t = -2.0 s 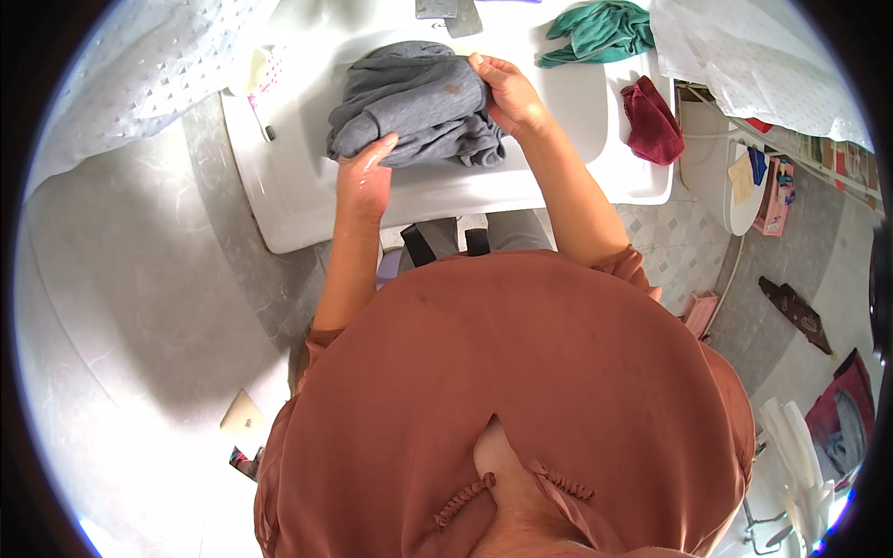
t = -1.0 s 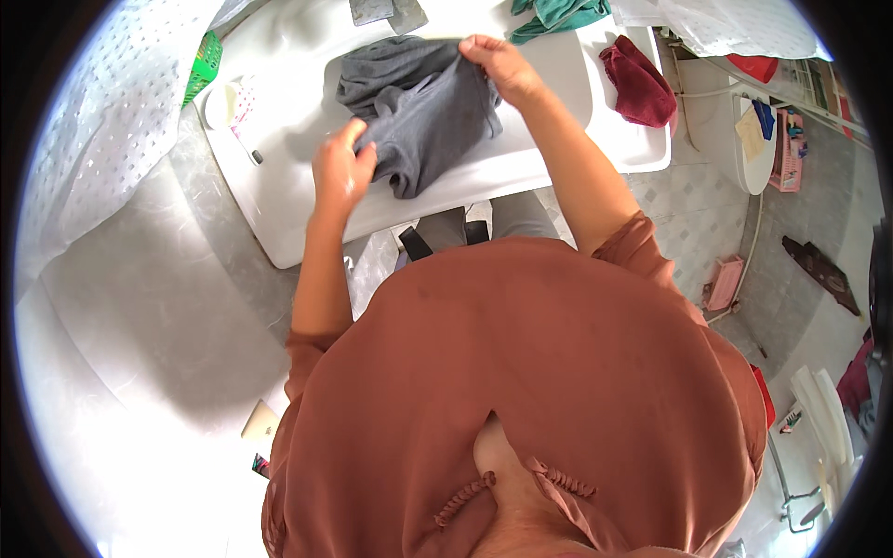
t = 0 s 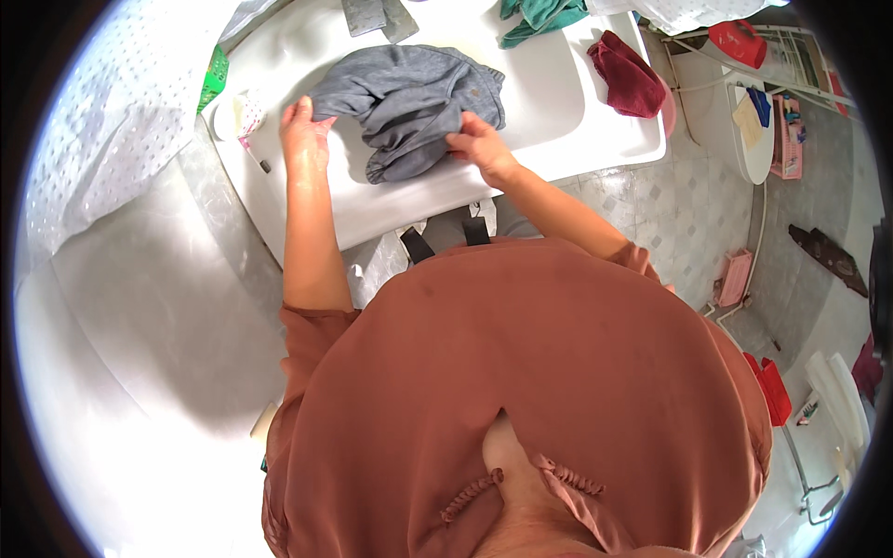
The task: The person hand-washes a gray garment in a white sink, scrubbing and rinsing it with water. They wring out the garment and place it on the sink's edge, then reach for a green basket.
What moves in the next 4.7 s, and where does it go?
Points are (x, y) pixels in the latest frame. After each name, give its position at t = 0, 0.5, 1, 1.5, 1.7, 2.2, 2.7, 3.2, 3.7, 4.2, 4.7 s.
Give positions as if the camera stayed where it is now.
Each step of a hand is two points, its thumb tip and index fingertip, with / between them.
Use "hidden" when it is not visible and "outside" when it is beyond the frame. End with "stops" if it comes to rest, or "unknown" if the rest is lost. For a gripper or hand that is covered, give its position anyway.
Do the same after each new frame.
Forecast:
gray garment: (413, 106) (395, 116) (417, 115) (412, 120) (411, 121) (423, 111) (417, 116) (416, 124) (417, 123) (427, 116) (427, 116)
left hand: (304, 96)/(306, 95) (254, 143)/(263, 136) (413, 150)/(395, 130) (424, 176)/(439, 156) (419, 175)/(435, 157) (325, 190)/(333, 166) (421, 169)/(414, 139) (458, 178)/(472, 160) (414, 190)/(409, 176) stops
right hand: (448, 134)/(449, 129) (515, 129)/(516, 122) (517, 120)/(522, 114) (506, 121)/(518, 121) (509, 112)/(520, 114) (526, 64)/(533, 73) (499, 103)/(503, 92) (516, 129)/(512, 122) (530, 132)/(532, 126) (534, 149)/(536, 145) (533, 153)/(540, 147)

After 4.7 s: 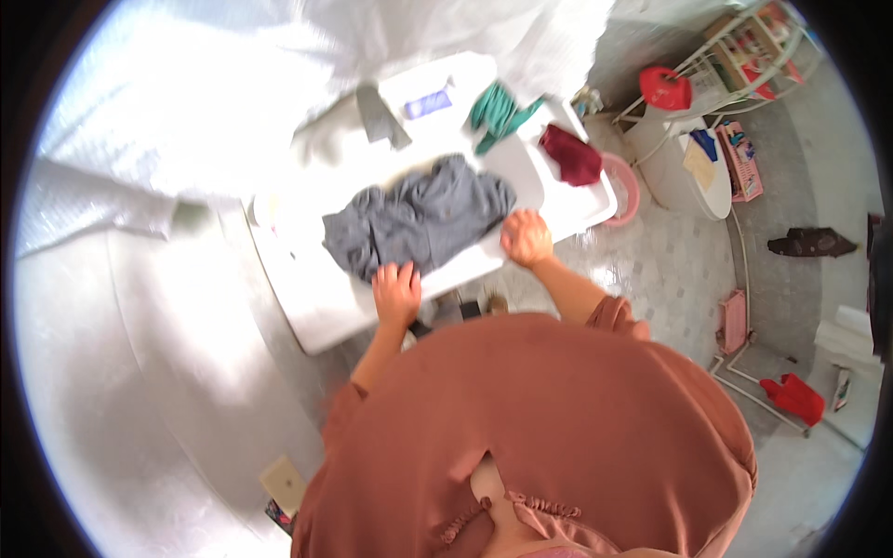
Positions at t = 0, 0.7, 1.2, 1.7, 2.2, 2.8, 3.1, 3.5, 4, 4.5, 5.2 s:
white dotted curtain: (209, 98) (209, 98) (209, 98) (209, 98) (139, 71) (98, 91) (92, 85) (97, 72) hidden hidden (153, 45)
left hand: (418, 275)/(411, 266) (410, 279)/(394, 271) (415, 285)/(379, 268) (605, 80)/(560, 15) (360, 10)/(233, 35) unknown
right hand: (507, 235)/(511, 229) (518, 245)/(525, 212) (513, 252)/(512, 215) (562, 224)/(542, 210) (611, 204)/(589, 191) (595, 196)/(575, 183) (586, 205)/(569, 192) (581, 212)/(566, 199) (578, 213)/(565, 201) outside unknown

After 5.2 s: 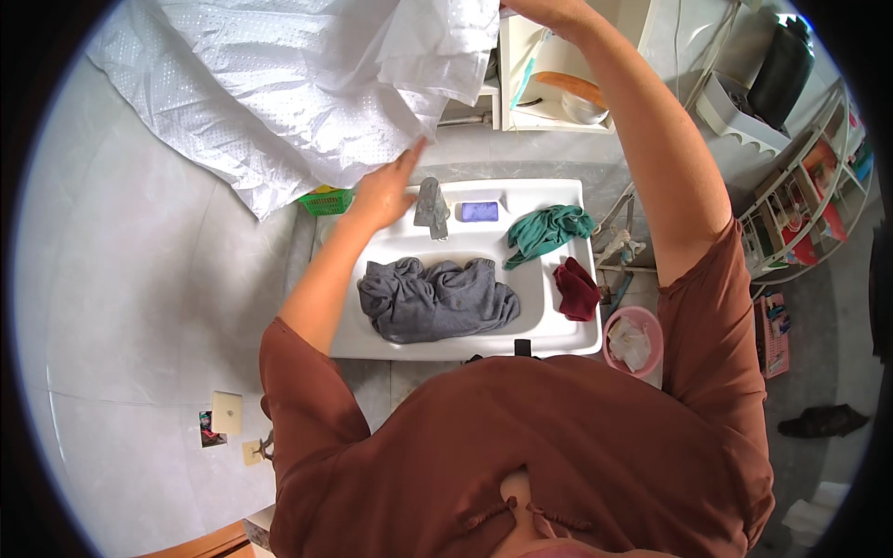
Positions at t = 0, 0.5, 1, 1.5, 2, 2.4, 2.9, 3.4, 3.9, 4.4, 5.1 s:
white dotted curtain: (307, 84) (327, 113) (313, 112) (289, 93) (298, 65) (308, 63) (323, 79) (383, 141) stops
green plastic basket: (325, 202) (325, 202) (325, 202) (325, 202) (325, 202) (325, 202) (325, 202) (318, 200) (311, 199) (327, 194) (299, 206)
bunch of black, pink and yellow cloths: (322, 182) (322, 182) (322, 182) (322, 182) (322, 182) (322, 182) (322, 182) (322, 182) (322, 182) (322, 182) (318, 202)
left hand: (412, 195)/(421, 143) (286, 87)/(241, 74) (393, 153)/(409, 149) (211, 129)/(229, 99) (180, 63)/(206, 52) (176, 49)/(191, 47) (176, 69)/(192, 66) (352, 231)/(361, 237) (336, 193)/(308, 202) (332, 201)/(333, 195) (318, 217)/(315, 203)
right hand: outside outside outside outside outside outside outside (523, 178)/(514, 168) (387, 281)/(375, 257) (313, 174)/(324, 158) (321, 209)/(297, 190)

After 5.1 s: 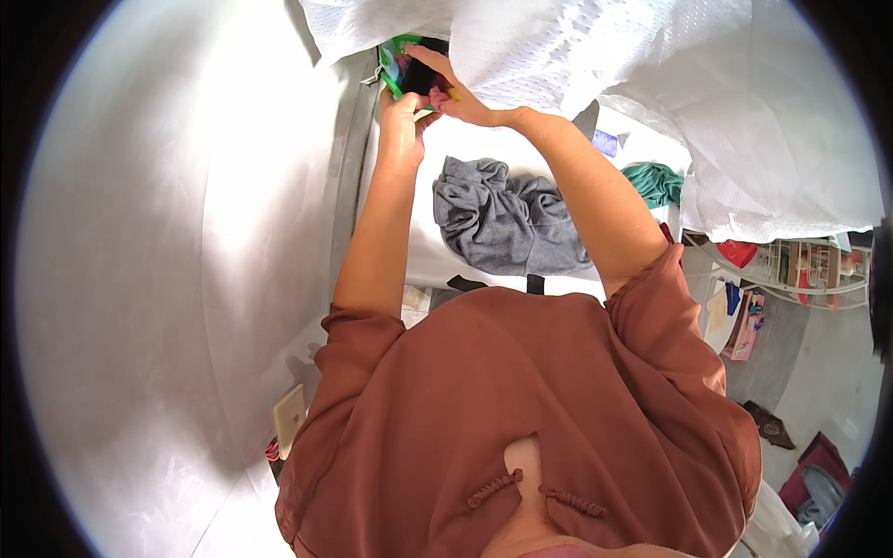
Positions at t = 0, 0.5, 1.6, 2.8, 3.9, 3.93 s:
green plastic basket: (406, 75) (416, 90) (429, 96) (404, 81) (427, 98) (428, 98)
bunch of black, pink and yellow cloths: (430, 75) (429, 75) (484, 89) (418, 63) (471, 97) (469, 98)
right hand: (443, 90)/(409, 51) (423, 84)/(401, 62) (489, 84)/(478, 63) (393, 72)/(406, 63) (458, 59)/(461, 46) (455, 64)/(458, 49)

